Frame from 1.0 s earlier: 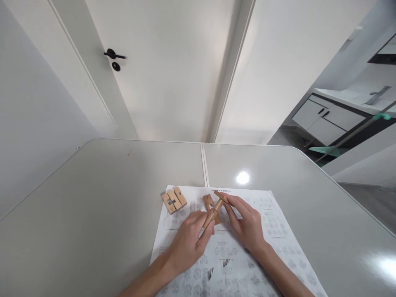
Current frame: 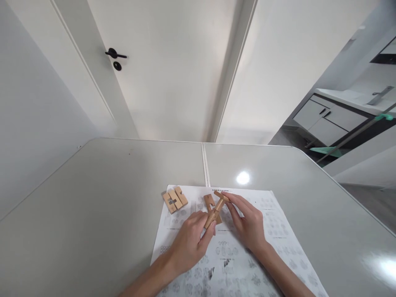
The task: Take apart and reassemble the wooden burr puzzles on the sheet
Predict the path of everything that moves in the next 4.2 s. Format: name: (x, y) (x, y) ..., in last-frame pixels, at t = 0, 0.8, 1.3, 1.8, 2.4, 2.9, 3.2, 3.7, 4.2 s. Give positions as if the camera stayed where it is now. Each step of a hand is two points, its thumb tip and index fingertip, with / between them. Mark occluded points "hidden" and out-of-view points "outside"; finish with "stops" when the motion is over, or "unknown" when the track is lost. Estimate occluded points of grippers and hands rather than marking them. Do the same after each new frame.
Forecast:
dark flat wooden piece with side notch: (214, 214) (214, 212) (218, 217) (201, 221) (203, 222) (200, 221) (200, 221) (200, 221) (196, 218)
dark flat wooden piece with straight slot: (222, 196) (224, 193) (225, 187) (218, 194) (217, 201) (214, 202) (213, 204) (217, 209) (213, 208)
light notched wooden bar: (169, 203) (169, 203) (169, 203) (169, 203) (169, 203) (169, 206) (169, 209) (169, 212) (165, 221)
light notched wooden bar: (175, 200) (175, 200) (175, 200) (175, 200) (175, 200) (177, 201) (179, 202) (171, 209) (170, 217)
light notched wooden bar: (181, 196) (181, 196) (181, 196) (181, 196) (181, 196) (182, 197) (182, 198) (176, 207) (177, 214)
left hand: (214, 222)/(214, 237) (214, 221)/(215, 237) (213, 221)/(214, 230) (203, 210)/(193, 223) (198, 213)/(200, 207) (190, 200)/(193, 196) (188, 199)/(187, 191) (181, 210)/(181, 198) (181, 224)/(183, 202)
right hand: (231, 204)/(222, 196) (229, 204)/(224, 196) (231, 194)/(227, 197) (226, 197)/(224, 204) (222, 202)/(216, 198) (221, 203)/(214, 199) (221, 202)/(214, 202) (209, 247)/(207, 200) (205, 231)/(203, 201)

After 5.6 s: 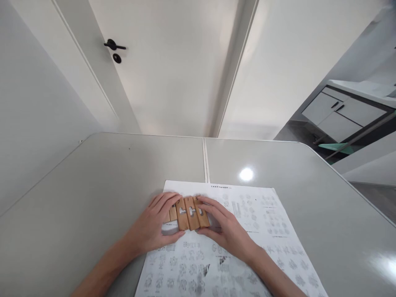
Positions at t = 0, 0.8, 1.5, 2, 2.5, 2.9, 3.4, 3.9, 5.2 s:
dark flat wooden piece with side notch: (182, 214) (181, 212) (180, 209) stops
dark flat wooden piece with T-shaped slot: (192, 213) (190, 211) (189, 206) stops
dark flat wooden piece with straight slot: (202, 212) (199, 209) (198, 204) (198, 203) (196, 198) stops
light notched wooden bar: hidden hidden hidden hidden hidden hidden (158, 218) hidden (153, 211)
light notched wooden bar: (167, 217) (167, 217) (166, 217) (166, 216) (165, 216) (165, 216) (164, 214) (164, 212) (160, 208)
light notched wooden bar: (173, 214) (172, 214) (172, 214) (172, 214) (172, 213) (172, 213) (171, 209) (171, 207) (168, 206)
left hand: (180, 228)/(184, 198) (179, 224)/(183, 197) (180, 221)/(182, 197) (179, 220)/(182, 196) (179, 220)/(182, 196) (180, 220)/(181, 195) (178, 214)/(175, 194) (176, 211)/(173, 197) (167, 217)/(167, 197)
right hand: (200, 230)/(196, 207) (204, 225)/(197, 208) (206, 219)/(197, 209) (207, 216)/(196, 209) stops

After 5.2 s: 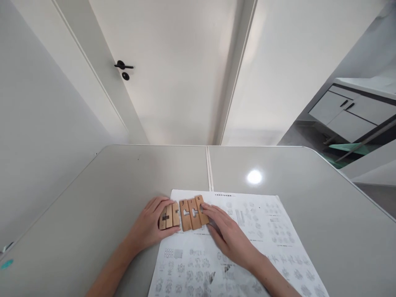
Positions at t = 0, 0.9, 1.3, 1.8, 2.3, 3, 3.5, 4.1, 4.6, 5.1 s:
light notched wooden bar: (162, 219) (160, 219) (158, 219) (197, 222) (229, 209) (221, 207) (221, 199) (226, 208) (229, 216) (230, 216)
light notched wooden bar: (169, 216) (167, 216) (165, 216) (205, 221) (236, 209) (249, 203) (244, 195) (246, 195) (245, 202) (261, 193)
light notched wooden bar: (176, 214) (173, 213) (172, 214) (213, 220) (244, 210) (255, 200) (252, 202) (256, 208) (249, 215) (245, 214)
left hand: (175, 225)/(174, 205) (173, 225)/(171, 204) (171, 224)/(168, 205) (214, 237)/(211, 206) (240, 230)/(236, 196) (212, 193)/(227, 217) (234, 202)/(236, 203) (240, 209)/(236, 212) (247, 224)/(238, 219) (245, 221)/(238, 223)
right hand: (212, 226)/(201, 212) (211, 228)/(200, 212) (210, 228)/(200, 212) (220, 210)/(207, 202) (238, 200)/(225, 196) (248, 193)/(239, 193) (247, 193)/(237, 195) (251, 192)/(244, 200) (251, 202)/(232, 197) (266, 191)/(257, 193)

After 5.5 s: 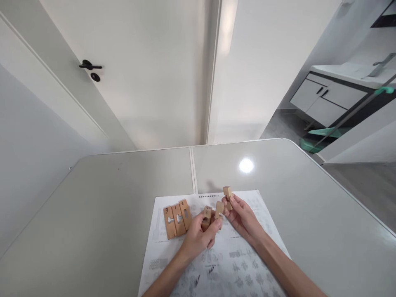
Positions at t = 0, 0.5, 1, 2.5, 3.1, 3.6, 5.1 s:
light notched wooden bar: (207, 217) (206, 212) (210, 217) (237, 212) (238, 205) (237, 205) (234, 210)
light notched wooden bar: (228, 197) (224, 199) (223, 217) (228, 207) (232, 206) (228, 199) (218, 205)
light notched wooden bar: (218, 212) (216, 215) (217, 231) (217, 217) (212, 207) (211, 205) (211, 202)
left hand: (221, 218)/(216, 222) (215, 215)/(215, 224) (217, 224)/(218, 237) (209, 210)/(218, 218) (206, 207)/(213, 211) (210, 208)/(216, 207) (213, 210)/(217, 214)
right hand: (231, 198)/(227, 203) (227, 203)/(221, 196) (221, 219)/(214, 215) (225, 210)/(222, 212) (229, 198)/(222, 196) (227, 203)/(219, 200) (222, 206)/(225, 212)

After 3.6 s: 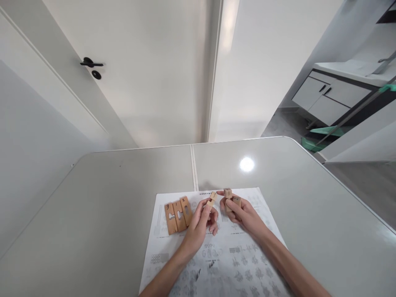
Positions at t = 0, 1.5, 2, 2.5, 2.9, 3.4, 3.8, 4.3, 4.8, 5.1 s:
light notched wooden bar: (236, 202) (234, 207) (239, 205) (235, 207) (236, 207) (235, 212) (234, 214) stops
light notched wooden bar: (228, 196) (218, 202) (216, 205) stops
left hand: (210, 204)/(216, 204) (213, 207)/(217, 211) (215, 208)/(218, 210) (216, 208)/(218, 213) (216, 210)/(219, 216) (217, 210)/(219, 218) (216, 209)/(219, 217) (217, 209)/(218, 217) stops
right hand: (227, 199)/(219, 197) (222, 202)/(225, 209) (225, 201)/(217, 203) (221, 205)/(215, 195) (222, 203)/(215, 194) (222, 206)/(219, 189) (222, 207)/(218, 193) (224, 207)/(223, 203) (225, 211)/(223, 210) (224, 209)/(223, 209)

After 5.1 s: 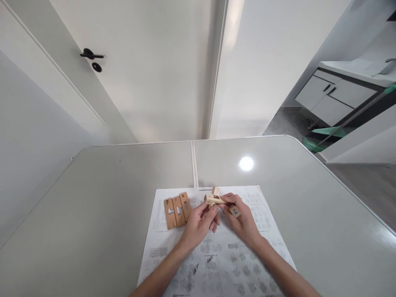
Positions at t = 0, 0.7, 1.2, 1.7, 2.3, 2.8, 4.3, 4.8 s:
light notched wooden bar: (235, 211) (232, 210) (232, 210) (244, 190) (234, 197) (226, 203) (219, 206) (216, 206)
light notched wooden bar: (215, 200) (211, 198) (210, 198) (211, 204) (213, 204) (212, 200) (218, 208) (217, 211)
light notched wooden bar: (215, 195) (214, 193) (216, 194) (219, 203) (219, 213) (217, 210) (221, 212) (220, 209)
left hand: (218, 206)/(219, 214) (214, 202)/(216, 211) (214, 202)/(213, 214) (210, 200)/(214, 212) (213, 202)/(217, 201) (207, 200)/(210, 197) (229, 221)/(218, 195) (226, 219)/(216, 194)
right hand: (224, 205)/(223, 205) (221, 205)/(218, 204) (219, 205)/(218, 207) (240, 185)/(234, 195) (243, 191)/(229, 194) (231, 212)/(218, 196) (222, 205)/(213, 205) (225, 202)/(218, 204)

